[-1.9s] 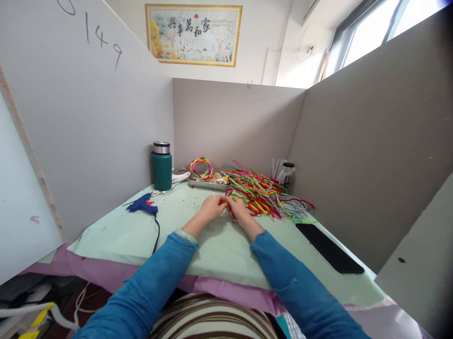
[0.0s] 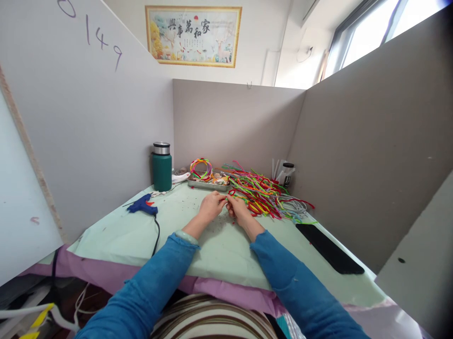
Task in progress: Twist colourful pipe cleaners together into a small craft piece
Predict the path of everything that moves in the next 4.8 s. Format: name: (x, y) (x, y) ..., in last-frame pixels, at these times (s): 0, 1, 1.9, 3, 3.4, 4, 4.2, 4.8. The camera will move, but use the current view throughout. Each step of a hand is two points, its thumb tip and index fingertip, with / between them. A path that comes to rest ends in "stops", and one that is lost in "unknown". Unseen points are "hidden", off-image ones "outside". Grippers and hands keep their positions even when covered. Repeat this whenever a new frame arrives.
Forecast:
right hand: (227, 194)/(229, 202) (227, 194)/(228, 202) (226, 196)/(230, 203) (226, 199)/(225, 203) (224, 202)/(224, 205) (222, 205)/(222, 205) (223, 205)/(224, 203) (227, 202)/(230, 202)

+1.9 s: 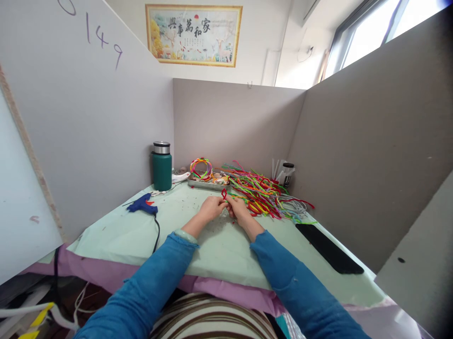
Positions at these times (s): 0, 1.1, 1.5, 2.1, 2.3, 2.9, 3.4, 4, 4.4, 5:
left hand: (226, 204)/(225, 208) (224, 197)/(222, 203) (225, 198)/(223, 203) (226, 197)/(225, 204) (226, 197)/(224, 204) (231, 204)/(229, 209) (224, 195)/(225, 198) (222, 195)/(221, 195) (223, 196)/(224, 198) (223, 197)/(222, 200)
right hand: (226, 196)/(230, 203) (226, 198)/(225, 203) (224, 202)/(224, 204) (222, 205)/(222, 205) (223, 204)/(223, 203) (227, 201)/(230, 202) (226, 198)/(228, 200) (228, 193)/(231, 200) (229, 192)/(232, 199) (225, 195)/(227, 202)

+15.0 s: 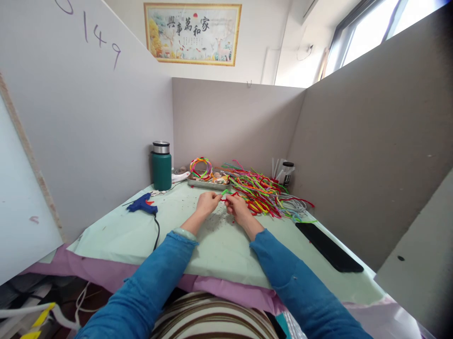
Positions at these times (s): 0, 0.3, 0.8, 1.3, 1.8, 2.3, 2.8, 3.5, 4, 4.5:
left hand: (222, 195)/(218, 202) (223, 198)/(221, 204) (226, 202)/(225, 209) (227, 203)/(223, 210) (224, 200)/(222, 207) (224, 198)/(223, 206) (223, 196)/(221, 201) (226, 201)/(225, 202) (224, 199)/(223, 204) (224, 197)/(222, 203)

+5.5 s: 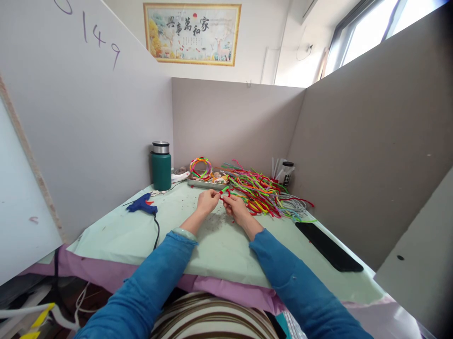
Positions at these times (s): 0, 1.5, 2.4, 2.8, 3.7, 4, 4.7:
left hand: (219, 194)/(219, 198) (225, 203)/(224, 206) (223, 197)/(222, 204) (223, 198)/(222, 206) (223, 199)/(223, 205) stops

